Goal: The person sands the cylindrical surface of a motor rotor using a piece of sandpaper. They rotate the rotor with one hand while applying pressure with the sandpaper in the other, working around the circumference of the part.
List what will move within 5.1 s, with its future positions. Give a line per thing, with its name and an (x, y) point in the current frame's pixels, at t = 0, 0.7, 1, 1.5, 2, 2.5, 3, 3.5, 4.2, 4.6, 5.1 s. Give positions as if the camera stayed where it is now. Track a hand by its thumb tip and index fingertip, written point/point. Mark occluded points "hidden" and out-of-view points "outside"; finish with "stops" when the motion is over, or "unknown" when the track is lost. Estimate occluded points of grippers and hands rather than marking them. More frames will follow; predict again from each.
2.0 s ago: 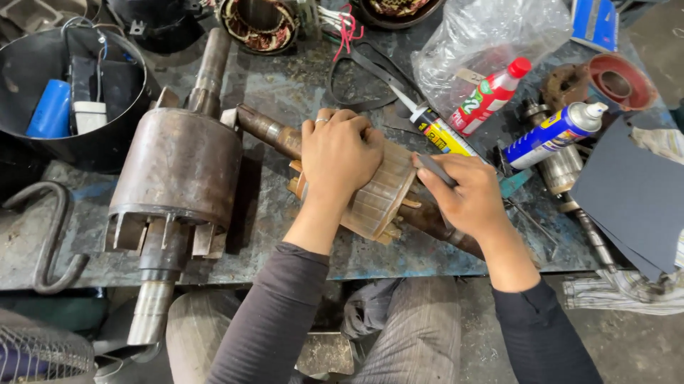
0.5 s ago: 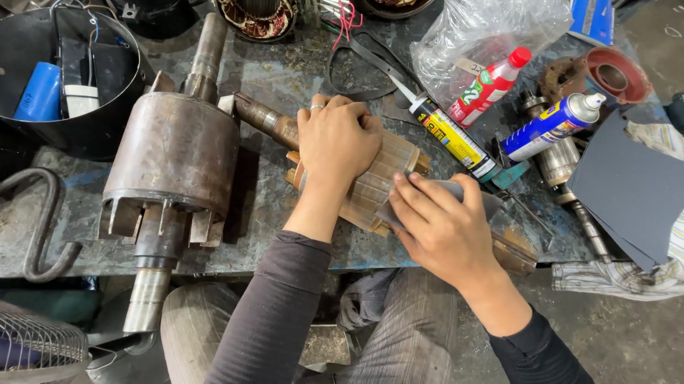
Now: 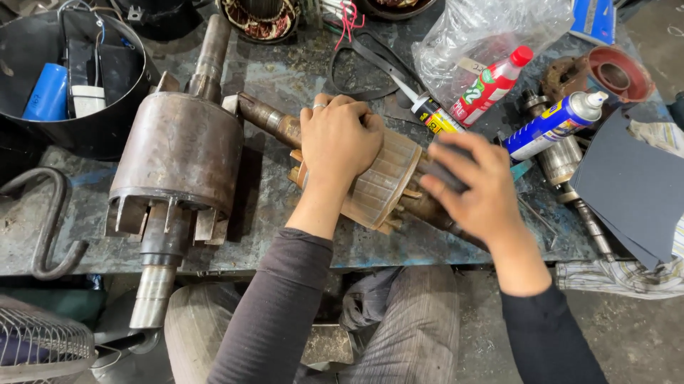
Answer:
folded gray sandpaper: (449, 177) (403, 241) (435, 192) (440, 181) (375, 252) (434, 179) (441, 215) (444, 167) (439, 181) (433, 192) (434, 212)
left hand: (367, 123)/(369, 127) (366, 125)/(370, 126) (365, 125)/(370, 126) (367, 124)/(369, 125) (366, 119)/(367, 123) (374, 115)/(371, 120) (374, 116)/(373, 118) (375, 114)/(372, 116) (388, 124)/(381, 117) stops
right hand: (420, 181)/(426, 156) (378, 256)/(372, 234) (406, 193)/(412, 172) (406, 187)/(409, 165) (358, 275)/(353, 256) (407, 184)/(409, 163) (399, 232)/(394, 209) (420, 162)/(424, 164) (416, 173)/(414, 160) (407, 189)/(405, 173) (393, 224)/(390, 204)

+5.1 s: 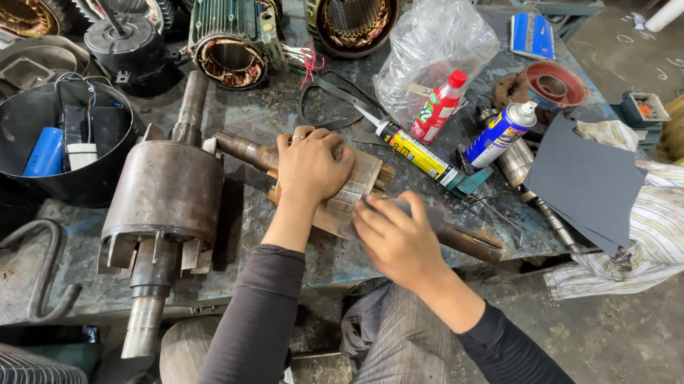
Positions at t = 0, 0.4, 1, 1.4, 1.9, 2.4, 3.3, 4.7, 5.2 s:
rusty motor rotor with ribbed core: (329, 189) (327, 190) (329, 189) (328, 190) (330, 189) (329, 190) (323, 189) (332, 180) (340, 167)
folded gray sandpaper: (391, 220) (398, 185) (388, 223) (391, 231) (397, 225) (380, 236) (365, 175) (432, 199) (429, 217)
left hand: (346, 149)/(342, 143) (345, 148)/(342, 142) (343, 150)/(341, 144) (344, 150)/(342, 143) (345, 149)/(342, 143) (346, 150)/(342, 144) (331, 154)/(333, 139) (290, 146)/(292, 143) (315, 112)/(315, 120)
right hand: (357, 234)/(351, 216) (373, 190)/(380, 166) (355, 239)/(356, 222) (358, 247)/(358, 235) (364, 239)/(364, 219) (350, 251)/(348, 232) (351, 186)/(345, 157) (411, 204)/(419, 176) (403, 195)/(414, 211)

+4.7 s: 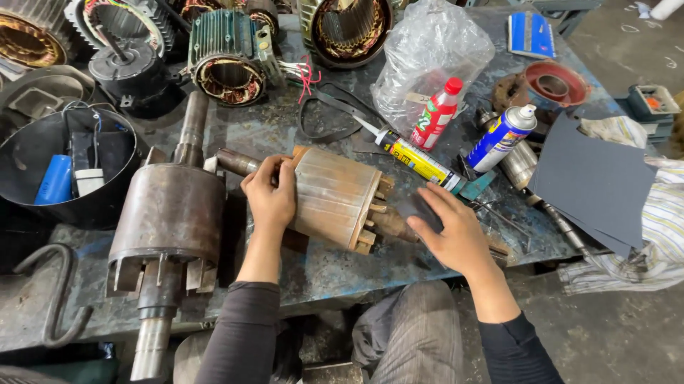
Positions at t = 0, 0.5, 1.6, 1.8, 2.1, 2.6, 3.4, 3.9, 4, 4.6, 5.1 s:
rusty motor rotor with ribbed core: (331, 198) (339, 185) (339, 187) (343, 185) (344, 181) (341, 189) (342, 203) stops
folded gray sandpaper: (432, 213) (430, 231) (468, 208) (458, 236) (455, 243) (501, 205) (354, 302) (390, 342) (393, 321) (385, 318) (407, 280)
left hand: (288, 167)/(290, 162) (312, 131)/(313, 138) (323, 142)/(305, 150) (331, 135)/(314, 141) (339, 128)/(322, 137) (319, 140)/(307, 158) (361, 285)/(346, 278) (375, 293)/(385, 286) (381, 288)/(379, 267) (383, 301)/(382, 299) (369, 215)/(370, 194)
right hand: (411, 220)/(418, 191) (402, 212)/(415, 225) (446, 218)/(465, 213) (431, 248)/(460, 252) (432, 256)/(461, 261) (504, 204)/(490, 179) (342, 324)/(346, 270) (393, 326)/(365, 323) (394, 311)/(380, 294) (387, 307)/(383, 303) (397, 274)/(400, 263)

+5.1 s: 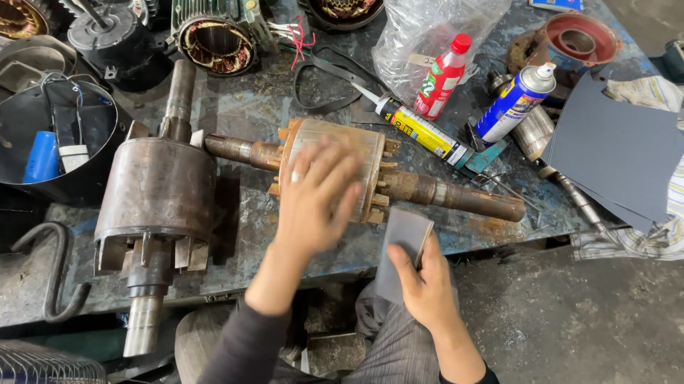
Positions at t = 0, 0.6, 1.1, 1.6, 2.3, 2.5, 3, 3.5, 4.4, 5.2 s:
rusty motor rotor with ribbed core: (331, 171) (342, 153) (338, 154) (342, 151) (337, 151) (340, 150) (339, 150) (335, 156) (333, 159) (330, 161)
folded gray sandpaper: (403, 254) (392, 149) (384, 170) (378, 162) (377, 150) (352, 224) (388, 137) (384, 117) (377, 126) (384, 137)
left hand: (360, 184)/(362, 162) (365, 109)/(362, 113) (358, 108)/(356, 112) (355, 107)/(355, 113) (352, 108)/(353, 114) (354, 109)/(352, 114) (354, 110)/(353, 113) (348, 117)/(349, 119) (347, 128)/(348, 121) (345, 130)/(346, 119)
right hand: (392, 248)/(397, 236) (380, 137)/(403, 121) (378, 154)/(395, 136) (376, 156)/(390, 135) (375, 144)/(384, 121) (354, 218)/(360, 189) (383, 127)/(398, 115) (379, 108)/(387, 92) (368, 122)/(375, 102) (375, 126)/(384, 99)

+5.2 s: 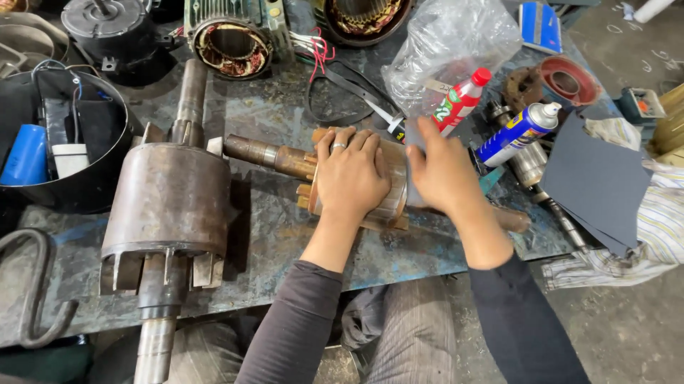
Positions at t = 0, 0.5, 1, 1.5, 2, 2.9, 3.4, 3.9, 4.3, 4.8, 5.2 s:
rusty motor rotor with ribbed core: (359, 179) (361, 179) (361, 169) (365, 164) (366, 161) (367, 163) (367, 161) (368, 158) stops
folded gray sandpaper: (415, 160) (410, 128) (390, 194) (416, 163) (412, 161) (414, 170) (400, 201) (418, 158) (402, 193) (403, 202) (417, 124)
left hand: (379, 151)/(377, 139) (377, 148)/(375, 139) (379, 133)/(376, 132) (382, 126)/(379, 125) (381, 123)/(378, 126) (382, 124)/(378, 126) (380, 127)/(377, 129) (381, 121)/(378, 123) (383, 120)/(378, 124) stops
right hand: (409, 149)/(416, 123) (405, 121)/(409, 105) (396, 195)/(400, 168) (412, 164)/(426, 142) (414, 161)/(422, 142) (412, 166)/(421, 149) (406, 198)/(412, 166) (414, 159)/(425, 140) (406, 189)/(416, 158) (405, 202)/(411, 179) (419, 117)/(428, 98)

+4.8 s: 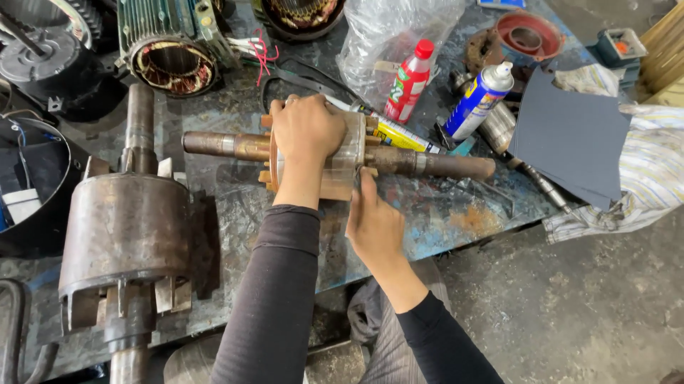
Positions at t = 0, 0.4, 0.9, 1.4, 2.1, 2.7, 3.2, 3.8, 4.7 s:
rusty motor rotor with ribbed core: (318, 153) (318, 151) (318, 155) (317, 152) (317, 158) (317, 155) (315, 157) (314, 165) (311, 177)
folded gray sandpaper: (356, 194) (358, 111) (352, 199) (362, 104) (358, 198) (358, 110) (351, 204) (420, 238) (369, 181)
left hand: (327, 112)/(325, 118) (326, 109)/(326, 114) (328, 112)/(326, 118) (324, 110)/(324, 117) (324, 113)/(324, 118) (323, 116)/(322, 119) (322, 120)/(322, 118) (361, 165)/(337, 120) (349, 209)/(336, 138)
right hand: (358, 194)/(361, 169) (358, 104)/(363, 83) (358, 199)/(358, 177) (358, 104)/(363, 86) (362, 192)/(365, 175) (358, 107)/(361, 90) (357, 210)/(358, 184) (432, 219)/(398, 205) (365, 178)/(378, 136)

